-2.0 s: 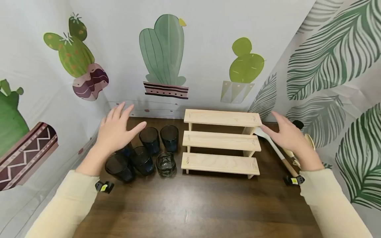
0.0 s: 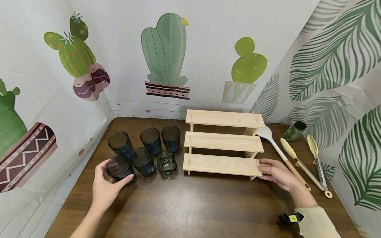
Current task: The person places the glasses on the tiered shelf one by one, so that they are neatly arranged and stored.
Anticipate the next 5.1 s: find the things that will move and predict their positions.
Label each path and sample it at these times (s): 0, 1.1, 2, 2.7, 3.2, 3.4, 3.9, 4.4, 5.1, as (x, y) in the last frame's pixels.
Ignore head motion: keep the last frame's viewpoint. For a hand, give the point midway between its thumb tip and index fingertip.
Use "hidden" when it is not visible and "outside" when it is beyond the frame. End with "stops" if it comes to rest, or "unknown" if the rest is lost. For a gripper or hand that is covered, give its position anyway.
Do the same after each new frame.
smoky blue tumbler: (120, 170) (138, 140) (221, 107) (251, 106) stops
left hand: (120, 169) (140, 136) (225, 101) (255, 99) (251, 98) (249, 98) (212, 107) (164, 123) (119, 137)

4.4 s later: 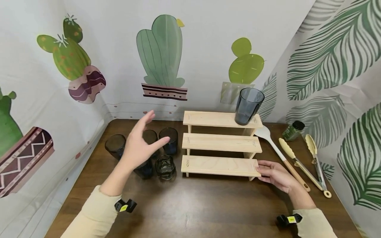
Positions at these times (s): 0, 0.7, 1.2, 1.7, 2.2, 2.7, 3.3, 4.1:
smoky blue tumbler: (117, 146) (117, 146) (119, 147) (119, 148) (113, 145) (107, 133) (131, 117) (189, 107)
left hand: (161, 125) (117, 139) (117, 145) (119, 148) (115, 146) (109, 132) (133, 116) (191, 105)

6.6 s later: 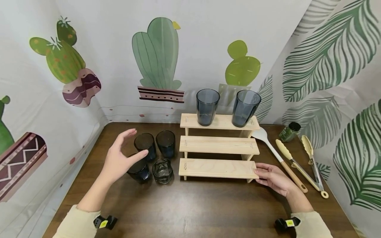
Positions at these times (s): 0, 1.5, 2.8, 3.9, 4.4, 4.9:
smoky blue tumbler: (139, 171) (137, 167) (142, 151) (220, 138) (237, 133) (243, 133)
left hand: (141, 141) (139, 169) (145, 153) (221, 140) (238, 135) (244, 134)

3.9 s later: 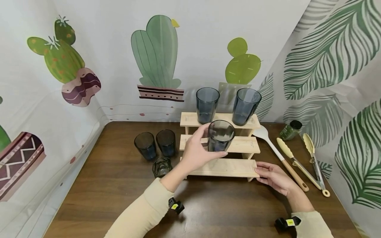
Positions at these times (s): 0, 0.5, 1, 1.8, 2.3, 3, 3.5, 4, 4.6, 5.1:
smoky blue tumbler: (220, 137) (237, 132) (244, 132) stops
smoky blue tumbler: (146, 145) (146, 145) (146, 145) (146, 145) (146, 145) (146, 145) (145, 144) (145, 145) (139, 139) (144, 131)
left hand: (221, 139) (238, 133) (244, 133) (225, 131) (184, 129) (148, 139) (147, 142) (146, 143) (139, 135) (144, 128)

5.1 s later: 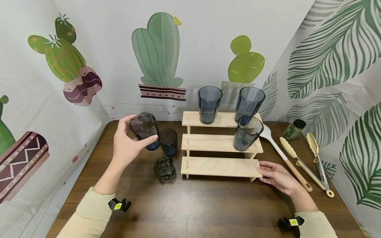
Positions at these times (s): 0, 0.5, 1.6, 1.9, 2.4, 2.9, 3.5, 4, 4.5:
smoky blue tumbler: (146, 130) (175, 128) (208, 131) stops
smoky blue tumbler: (168, 142) (168, 142) (168, 142) (168, 142) (168, 142) (168, 142) (168, 142) (167, 141) (164, 135)
left hand: (145, 127) (177, 124) (210, 127) (209, 128) (186, 127) (168, 132) (170, 140) (169, 140) (166, 133)

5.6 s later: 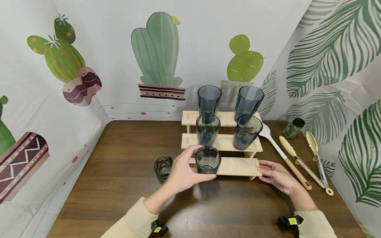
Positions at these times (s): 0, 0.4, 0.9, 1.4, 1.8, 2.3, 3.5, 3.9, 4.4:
smoky blue tumbler: (208, 161) (233, 162) (244, 160) stops
left hand: (211, 162) (236, 163) (248, 160) (249, 159) (244, 160) (219, 163) (167, 167) (167, 168) (168, 164)

